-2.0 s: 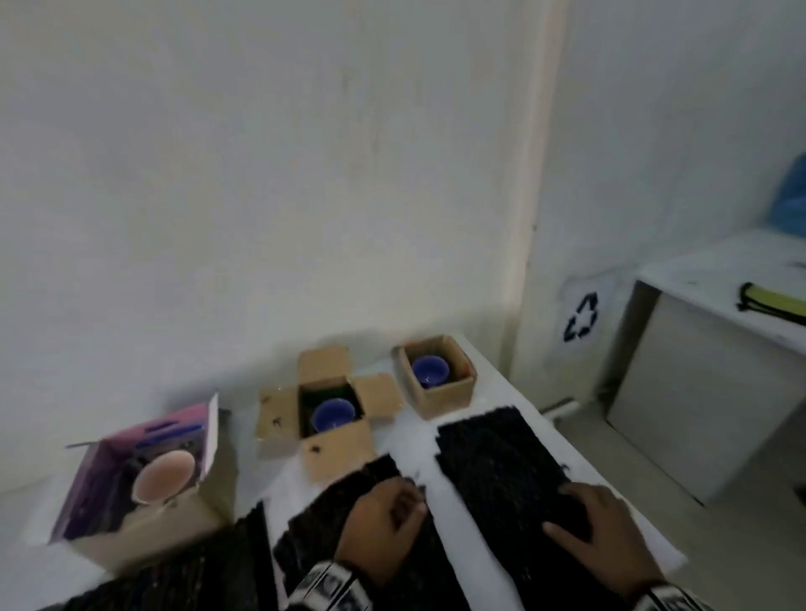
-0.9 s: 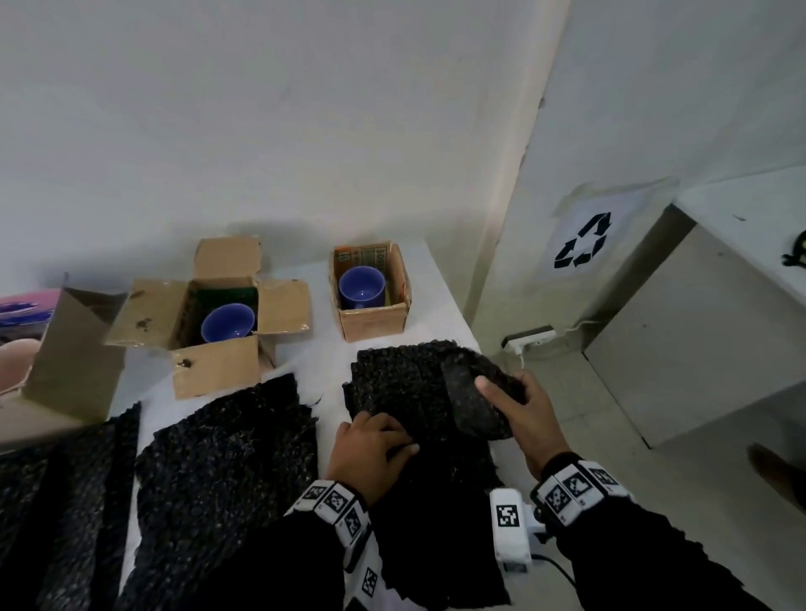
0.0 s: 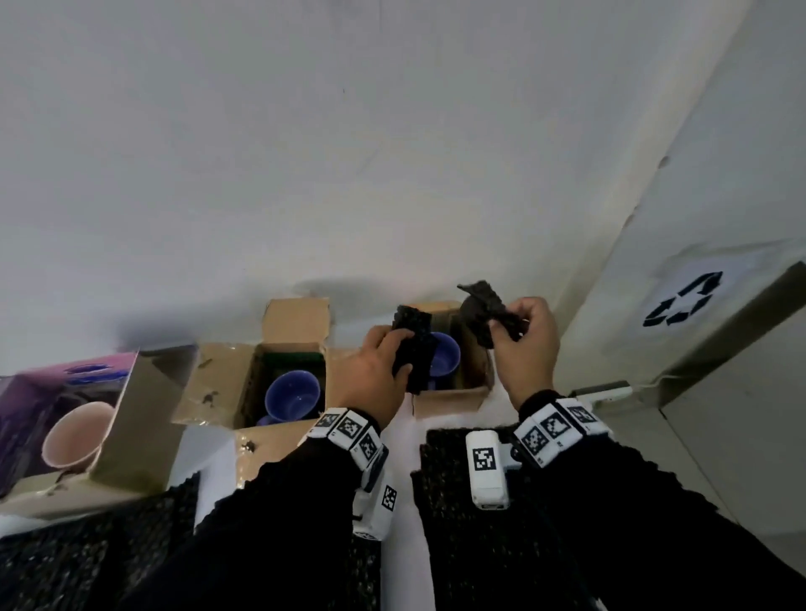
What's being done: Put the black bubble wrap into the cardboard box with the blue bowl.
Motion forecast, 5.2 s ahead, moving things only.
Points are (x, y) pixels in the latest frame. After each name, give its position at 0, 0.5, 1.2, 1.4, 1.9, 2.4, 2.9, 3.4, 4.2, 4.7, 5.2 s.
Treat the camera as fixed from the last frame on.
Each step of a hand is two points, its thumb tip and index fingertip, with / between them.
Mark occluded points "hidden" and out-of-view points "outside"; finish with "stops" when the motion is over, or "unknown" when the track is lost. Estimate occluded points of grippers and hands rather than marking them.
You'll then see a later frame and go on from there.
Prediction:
black bubble wrap sheet: hidden hidden hidden hidden hidden hidden (495, 488) (522, 509) (521, 506) (484, 438) (410, 408)
left hand: (406, 368)/(408, 333) (428, 352)/(412, 335) (416, 336)/(416, 339) (422, 346)/(418, 341) (418, 364)/(418, 347) (426, 350)/(426, 318) (455, 472)/(447, 469) (517, 573)/(488, 490) (501, 567)/(488, 554) (407, 428)/(414, 410) (397, 426)/(376, 399)
right hand: (495, 326)/(505, 312) (448, 338)/(460, 336) (463, 354)/(456, 349) (468, 364)/(465, 354) (460, 363)/(458, 348) (462, 350)/(457, 338) (501, 588)/(511, 523) (539, 512)/(547, 495) (587, 494)/(570, 491) (566, 414)/(567, 393) (468, 385)/(465, 374)

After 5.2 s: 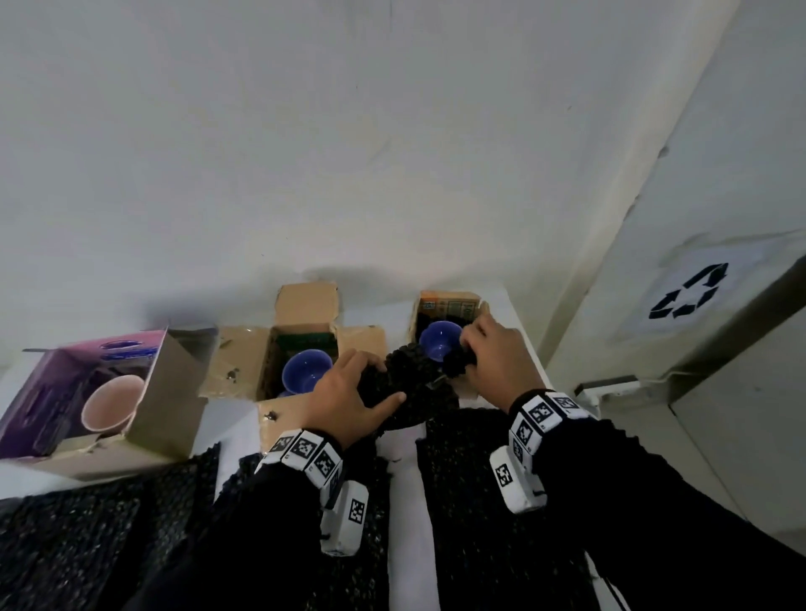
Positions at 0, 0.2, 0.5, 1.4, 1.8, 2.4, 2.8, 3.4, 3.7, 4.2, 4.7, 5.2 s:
black bubble wrap sheet: (416, 382) (415, 383) (415, 374) (443, 358) (442, 368) (447, 365) (452, 367) (450, 366) (453, 367) (451, 363) (440, 364) (438, 367)
left hand: (403, 396)/(384, 372) (391, 391)/(383, 376) (388, 369)/(396, 356) (412, 356)/(432, 340) (436, 377)/(436, 366) (431, 355)/(430, 346) (449, 388)/(433, 384) (428, 384)/(437, 371) (427, 388)/(440, 376) (410, 388)/(430, 376) (407, 385)/(424, 362) (410, 391)/(420, 382)
right hand: (471, 363)/(468, 352) (446, 370)/(467, 384) (432, 351)/(453, 348) (483, 352)/(463, 338) (454, 370)/(457, 376) (469, 359)/(463, 344) (460, 376)/(479, 379) (461, 381)/(465, 375) (460, 378)/(464, 381) (459, 344)/(467, 338) (439, 377)/(434, 357) (447, 371)/(443, 372)

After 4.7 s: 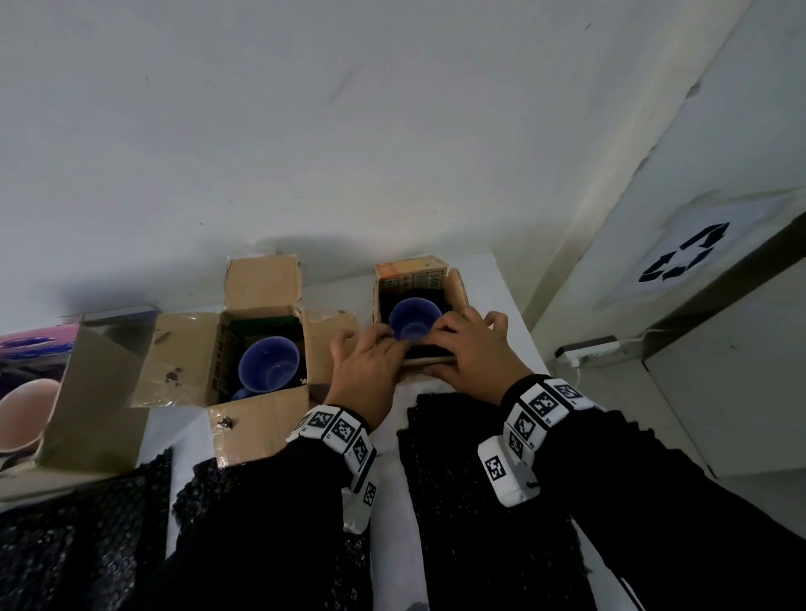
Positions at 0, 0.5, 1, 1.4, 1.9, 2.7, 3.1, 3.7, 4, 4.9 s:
black bubble wrap sheet: hidden hidden hidden (462, 442) (485, 447) (488, 436) (515, 419) (423, 436) (416, 410) (401, 325)
left hand: (386, 374)/(406, 347) (390, 380)/(402, 369) (396, 370)/(400, 356) (407, 375)/(404, 363) (461, 483)/(432, 449) (458, 466)/(442, 458) (476, 445)/(470, 416) (428, 454)/(410, 410) (386, 402)/(390, 380) (396, 365)/(386, 360)
right hand: (424, 365)/(417, 341) (433, 357)/(427, 358) (433, 341)/(453, 330) (450, 364)/(455, 354) (489, 481)/(506, 471) (509, 441)/(526, 423) (514, 429)/(529, 368) (438, 408)/(426, 406) (444, 417)/(448, 416) (414, 314)/(381, 306)

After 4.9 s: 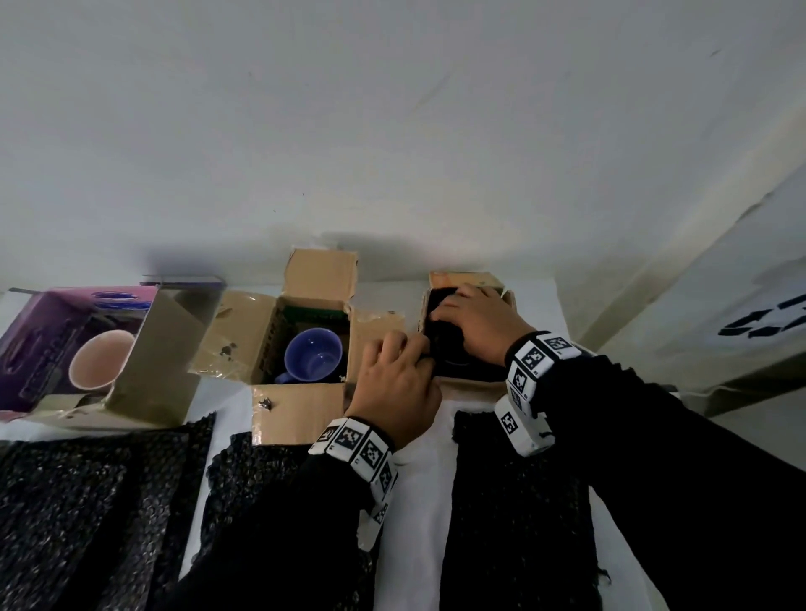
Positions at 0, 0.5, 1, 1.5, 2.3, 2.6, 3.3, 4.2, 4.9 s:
black bubble wrap sheet: (447, 340) (442, 344) (436, 351) (441, 348) (440, 355) (436, 359) (442, 365) (476, 372) hidden
black bubble wrap sheet: hidden hidden hidden hidden hidden hidden hidden (496, 459) (505, 473)
left hand: (435, 380)/(426, 372) (419, 381)/(427, 369) (422, 380)/(426, 367) (423, 379)/(430, 368) (430, 377)/(433, 357) (422, 368)/(414, 347) (440, 386)/(435, 379) (429, 389)/(437, 384) (465, 519)/(463, 457)
right hand: (462, 331)/(429, 317) (440, 320)/(436, 320) (431, 318)/(436, 306) (449, 320)/(430, 313) (449, 352)/(427, 340) (450, 350)/(438, 331) (464, 368)/(440, 365) (514, 339)/(497, 317) (511, 495)/(526, 497)

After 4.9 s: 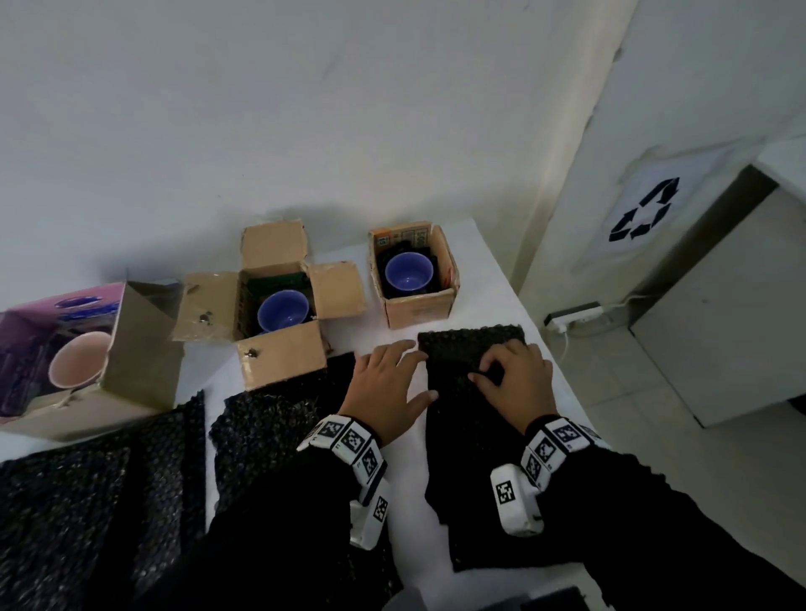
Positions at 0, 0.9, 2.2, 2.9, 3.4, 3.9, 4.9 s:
black bubble wrap sheet: (463, 359) (440, 351) (413, 292) (410, 293) (418, 288) (415, 290) (412, 291)
left hand: (438, 390)/(427, 351) (408, 353)/(408, 351) (394, 287)/(403, 279) (391, 282)/(389, 281) (391, 279)/(394, 257) (381, 274)/(383, 268) (384, 280)/(378, 281)
right hand: (472, 375)/(483, 370) (461, 365)/(453, 354) (435, 282)/(441, 287) (420, 279)/(424, 266) (434, 263)/(438, 247) (444, 260)/(436, 257) (432, 273)/(427, 268)

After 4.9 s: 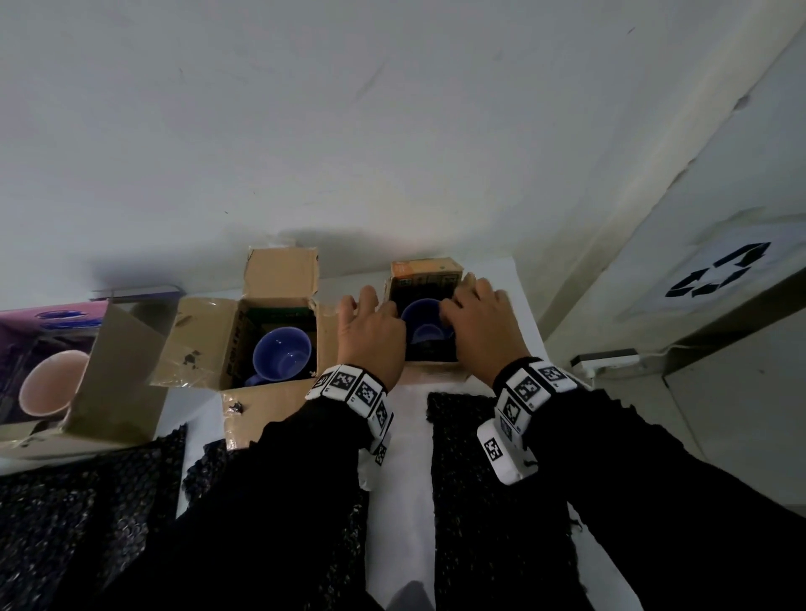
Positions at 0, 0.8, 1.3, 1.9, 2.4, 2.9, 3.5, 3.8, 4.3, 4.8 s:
black bubble wrap sheet: (431, 352) (415, 353) (414, 352) (413, 345) (415, 346) (437, 352) (441, 353) (437, 354) (438, 354) (450, 351)
left hand: (401, 336)/(393, 333) (406, 349)/(397, 337) (396, 375)/(393, 362) (385, 381)/(397, 365) (386, 381)/(396, 366) (408, 383)/(402, 349) (416, 379)/(419, 358) (415, 372)/(418, 361) (415, 370)/(417, 363) (421, 420)/(425, 379)
right hand: (457, 334)/(453, 326) (443, 368)/(430, 360) (431, 333)/(409, 337) (426, 332)/(395, 324) (425, 335)/(396, 332) (464, 327)/(469, 323) (469, 328)/(470, 328) (442, 370)/(458, 368) (444, 340)/(467, 332) (502, 461)/(504, 422)

